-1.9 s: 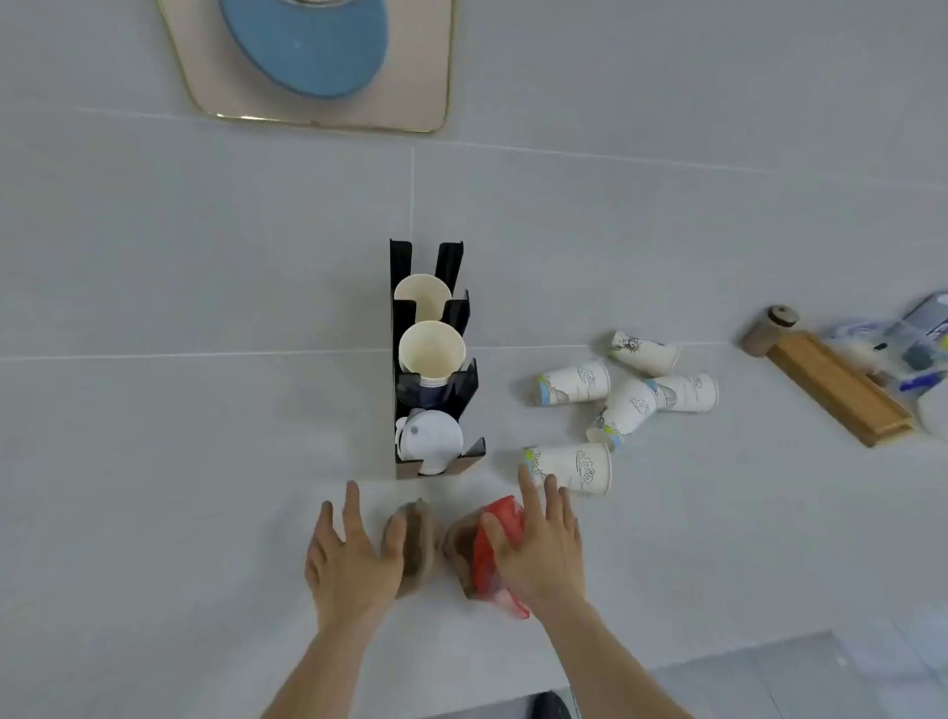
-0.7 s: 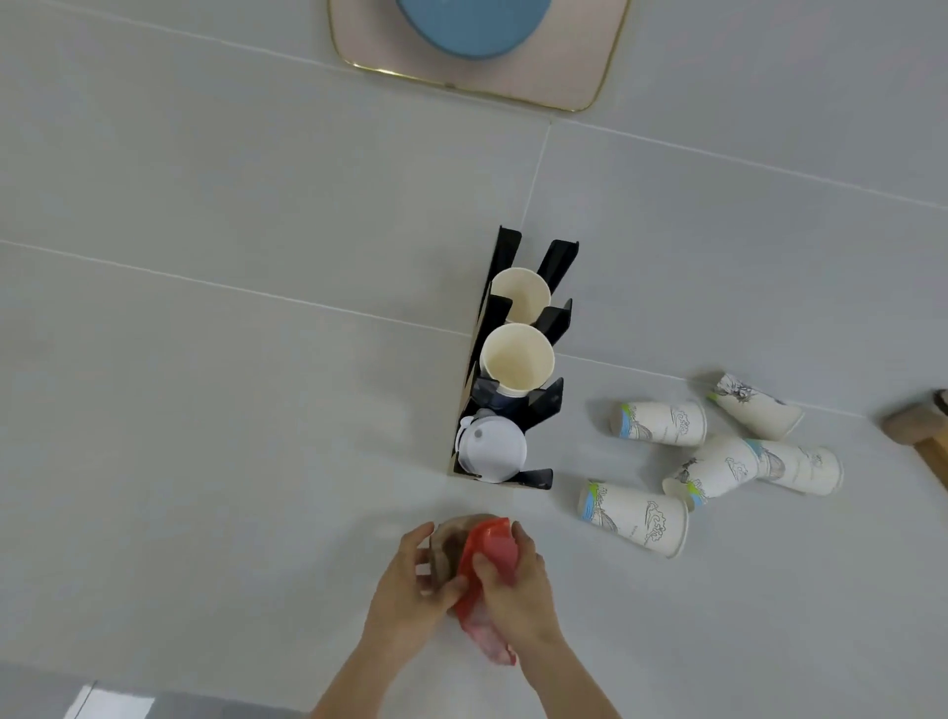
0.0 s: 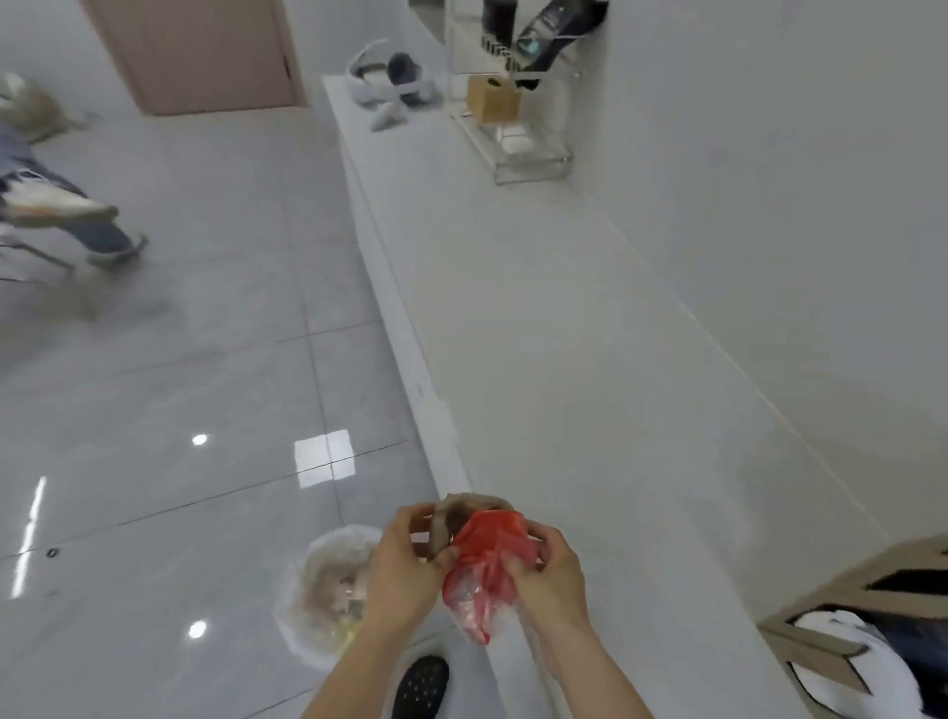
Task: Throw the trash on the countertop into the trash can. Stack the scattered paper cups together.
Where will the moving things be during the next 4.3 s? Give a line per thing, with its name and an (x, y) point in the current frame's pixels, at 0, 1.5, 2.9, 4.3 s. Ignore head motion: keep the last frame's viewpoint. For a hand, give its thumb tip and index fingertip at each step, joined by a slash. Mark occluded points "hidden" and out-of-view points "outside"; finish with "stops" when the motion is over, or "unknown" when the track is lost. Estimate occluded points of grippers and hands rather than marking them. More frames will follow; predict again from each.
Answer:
red plastic bag: (484, 568) (327, 550) hidden hidden
left hand: (460, 554)/(439, 512) (409, 429)/(384, 367) outside outside
right hand: (502, 549)/(511, 529) (442, 447)/(483, 399) outside outside

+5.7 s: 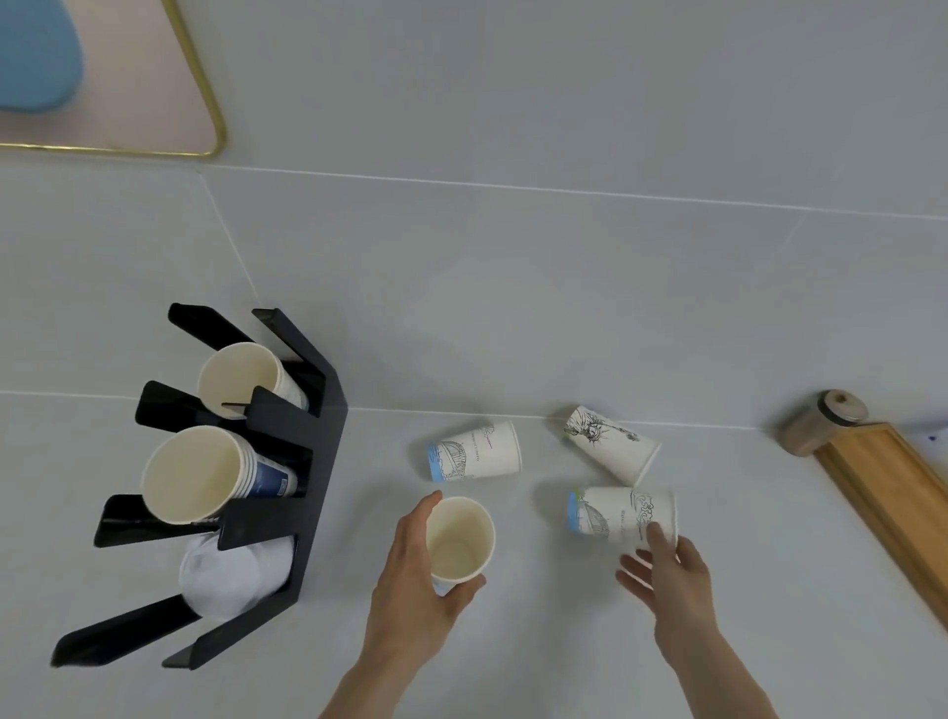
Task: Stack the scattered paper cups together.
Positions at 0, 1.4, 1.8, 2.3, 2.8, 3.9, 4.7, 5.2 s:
white printed paper cup: (456, 554) (455, 555) (456, 554) (449, 579) (455, 563) (461, 554) (456, 565) (453, 562)
white printed paper cup: (624, 514) (457, 540) (458, 541) hidden hidden hidden hidden hidden
white printed paper cup: (476, 452) (476, 452) (514, 448) (448, 535) (460, 524) (462, 533) hidden hidden
white printed paper cup: (613, 445) (613, 445) (613, 445) (613, 445) (613, 445) (492, 474) (459, 518) (458, 517)
left hand: (485, 581)/(440, 497) (479, 587)/(441, 495) (481, 588)/(441, 498) (490, 605)/(416, 485) (493, 577)/(447, 482) (500, 563)/(438, 465) (424, 517)/(419, 493) (424, 514)/(412, 496)
right hand: (650, 529)/(641, 536) (509, 517)/(525, 502) (569, 473)/(558, 482) (486, 556)/(504, 484) (535, 522)/(539, 503) (543, 489)/(540, 488) (496, 507)/(489, 486) (493, 512)/(484, 498)

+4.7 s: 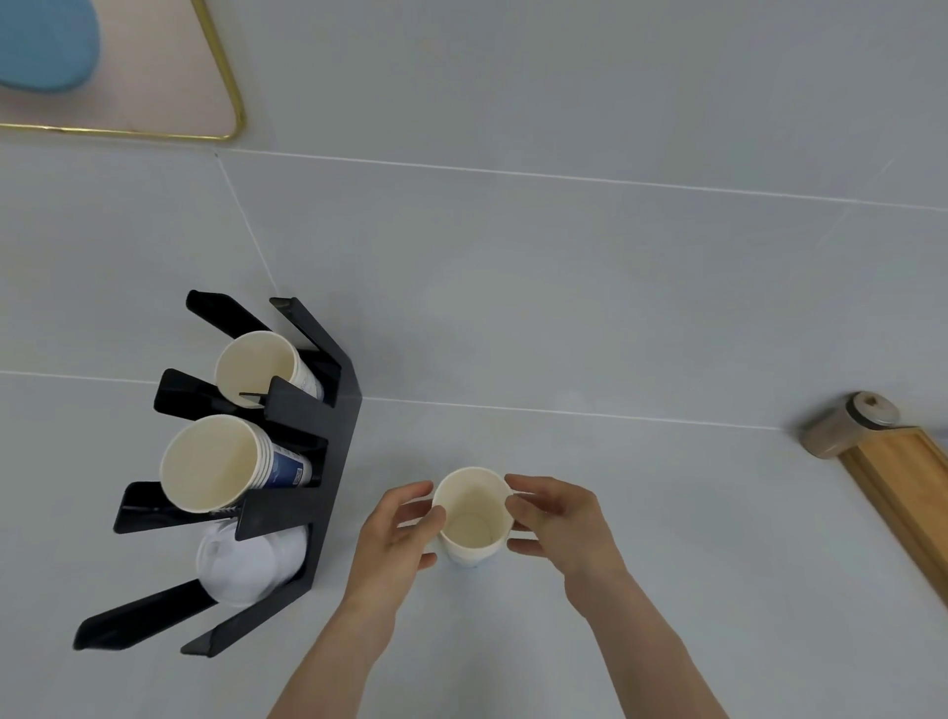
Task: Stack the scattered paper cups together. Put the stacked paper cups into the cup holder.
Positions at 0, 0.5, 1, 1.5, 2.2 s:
white printed paper cup: (471, 560) (468, 557) (408, 496) (175, 330) hidden
white printed paper cup: (474, 513) (473, 512) (411, 425) (160, 225) (246, 361)
left hand: (439, 511)/(434, 487) (439, 509)/(427, 490) (356, 415)/(346, 405) (44, 183)/(68, 198) (201, 351)/(199, 341)
right hand: (512, 503)/(505, 482) (509, 509)/(500, 494) (460, 403)/(445, 391) (225, 192)/(212, 178) (281, 356)/(278, 349)

